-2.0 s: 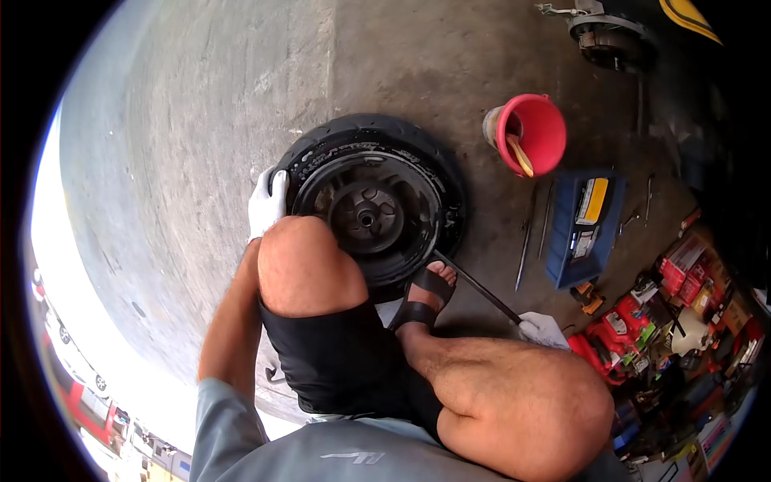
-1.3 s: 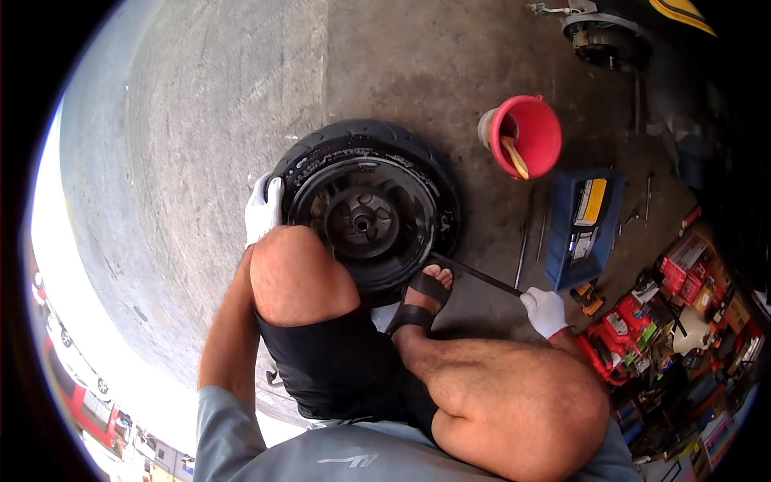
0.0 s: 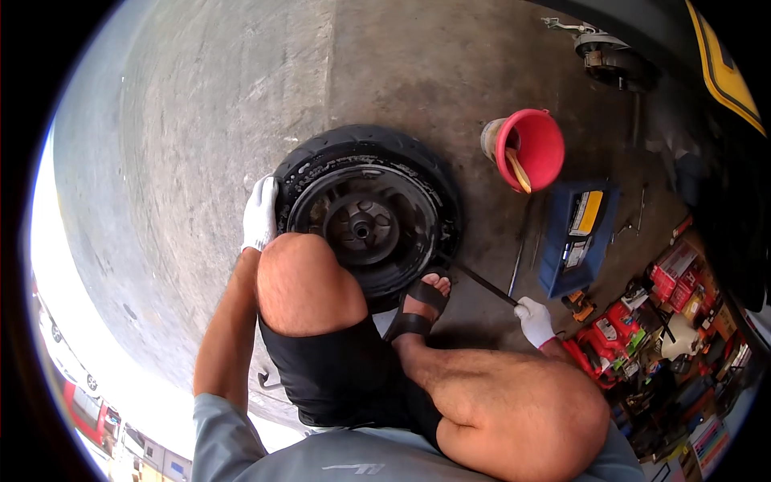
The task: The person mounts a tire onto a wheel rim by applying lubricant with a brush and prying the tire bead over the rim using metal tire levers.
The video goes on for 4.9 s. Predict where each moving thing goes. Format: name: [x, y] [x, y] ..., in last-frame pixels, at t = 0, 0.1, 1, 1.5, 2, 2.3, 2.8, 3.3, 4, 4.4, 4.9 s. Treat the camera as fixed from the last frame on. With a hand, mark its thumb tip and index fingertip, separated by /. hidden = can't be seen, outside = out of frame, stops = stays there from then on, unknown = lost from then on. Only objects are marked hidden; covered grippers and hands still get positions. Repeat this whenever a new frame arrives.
dark metal tire lever: [484, 283] [484, 285] [491, 288] [486, 291] [482, 282] [472, 288] [466, 292] [488, 288] [480, 283] [484, 273] [477, 300]
left hand: [269, 182]/[271, 178] [271, 181]/[272, 177] [271, 167]/[274, 171] stops
right hand: [518, 308]/[519, 310] [516, 312]/[517, 314] [543, 317]/[527, 306] [523, 336]/[511, 325] [516, 311]/[513, 311] [495, 328]/[496, 336] [489, 373]/[492, 381] [523, 335]/[526, 341] [523, 300]/[528, 305] [525, 284]/[531, 289] [528, 337]/[508, 327]

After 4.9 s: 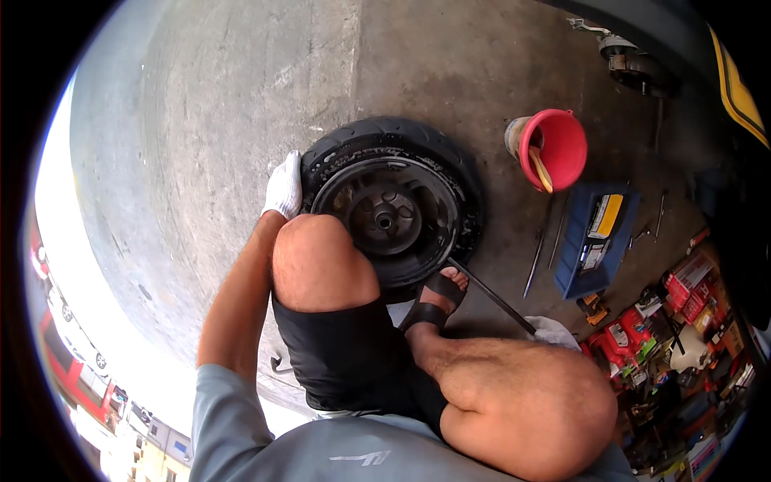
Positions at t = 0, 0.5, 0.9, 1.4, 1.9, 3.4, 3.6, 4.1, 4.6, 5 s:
dark metal tire lever: [494, 296] [483, 296] [491, 296] [489, 303] [500, 288] [508, 273] [505, 283] [492, 293] [513, 267] [521, 245]
right hand: [541, 336]/[522, 325] [474, 409]/[445, 349] [489, 396]/[457, 334] [526, 338]/[516, 330] [546, 318]/[533, 307] [561, 293]/[548, 287] [559, 309]/[543, 308] [510, 372]/[497, 358] [567, 297]/[553, 289] [581, 256]/[568, 252]

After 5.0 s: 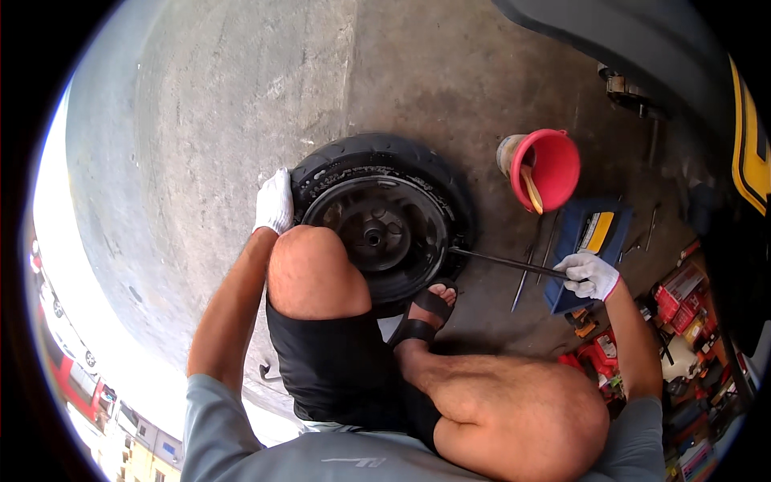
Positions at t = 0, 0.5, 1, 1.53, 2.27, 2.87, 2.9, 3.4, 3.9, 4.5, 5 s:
dark metal tire lever: [511, 263] [501, 287] [503, 295] [503, 287] [491, 303] [490, 298] [497, 304] [486, 306] [467, 298] [467, 296] [490, 277]
right hand: [570, 275]/[557, 271] [555, 315]/[542, 308] [549, 331]/[539, 323] [548, 325]/[536, 315] [529, 338]/[522, 332] [546, 330]/[537, 322] [542, 339]/[532, 331] [495, 377]/[494, 370] [465, 312]/[467, 325] [464, 308]/[467, 316] [490, 299]/[494, 306]

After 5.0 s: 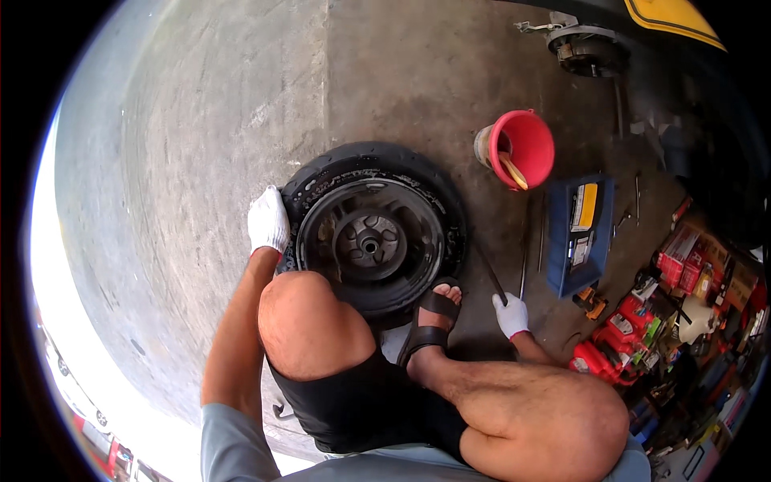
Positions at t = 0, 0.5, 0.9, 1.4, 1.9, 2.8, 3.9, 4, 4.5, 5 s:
dark metal tire lever: [492, 275] [489, 264] [489, 264] [489, 264] [489, 264] [489, 264] [489, 264] [485, 259] [497, 245] [496, 262]
wooden-handled brush: [512, 170] [512, 170] [514, 161] [553, 162] [491, 238] [564, 181] [529, 150] stops
right hand: [496, 296]/[502, 303] [534, 194]/[543, 171] [522, 168]/[516, 155] [569, 157]/[554, 156] [503, 239]/[491, 236] [591, 183]/[575, 176] [493, 295]/[505, 287] [480, 297]/[494, 289] [498, 300]/[496, 298] [517, 306]/[516, 300]

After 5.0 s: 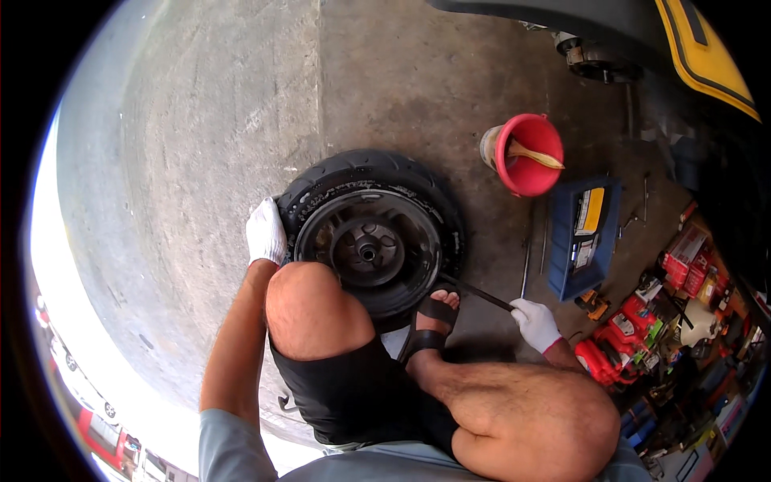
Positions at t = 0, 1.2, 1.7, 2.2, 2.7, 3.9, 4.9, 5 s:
dark metal tire lever: [484, 295] [468, 297] [469, 291] [493, 276] [469, 267] [433, 346] [480, 304] [482, 300]
left hand: [270, 202]/[275, 207] [273, 205]/[278, 206] [270, 204]/[277, 207] [271, 203]/[276, 209] [272, 205]/[279, 208] [280, 191]/[284, 196] [288, 232]/[274, 217] [289, 231]/[274, 216]
right hand: [515, 312]/[514, 305] [531, 373]/[516, 361] [540, 359]/[526, 347] [561, 306]/[545, 299] [554, 323]/[540, 317] [539, 321]/[537, 317] [552, 242]/[565, 238] [551, 239]/[565, 234]

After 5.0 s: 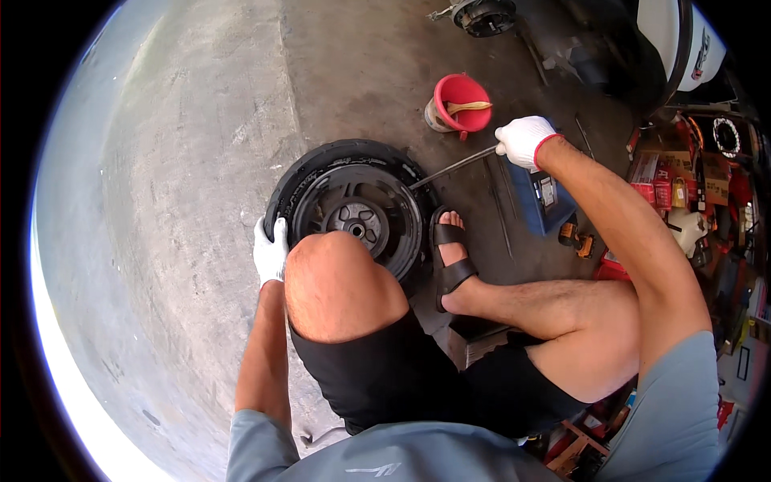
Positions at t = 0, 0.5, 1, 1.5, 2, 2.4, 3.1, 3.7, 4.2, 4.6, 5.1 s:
dark metal tire lever: [458, 165] [454, 158] [455, 175] [451, 204] [444, 238] [480, 251] [480, 223] [479, 240] [485, 235] [482, 219] [480, 222]
left hand: [281, 219]/[264, 217] [278, 240]/[262, 242] [283, 190]/[270, 195] [283, 195]/[271, 199] [283, 199]/[272, 200] [281, 200]/[271, 201] [283, 198]/[273, 200] stops
right hand: [501, 149]/[511, 146] [498, 143]/[509, 141] [502, 175]/[512, 174] [496, 215]/[504, 220] [482, 267]/[487, 273] [524, 256]/[531, 258] [534, 208]/[517, 211] [546, 291]/[527, 290] [546, 234]/[529, 235] [538, 205]/[522, 210] [530, 224]/[515, 239]

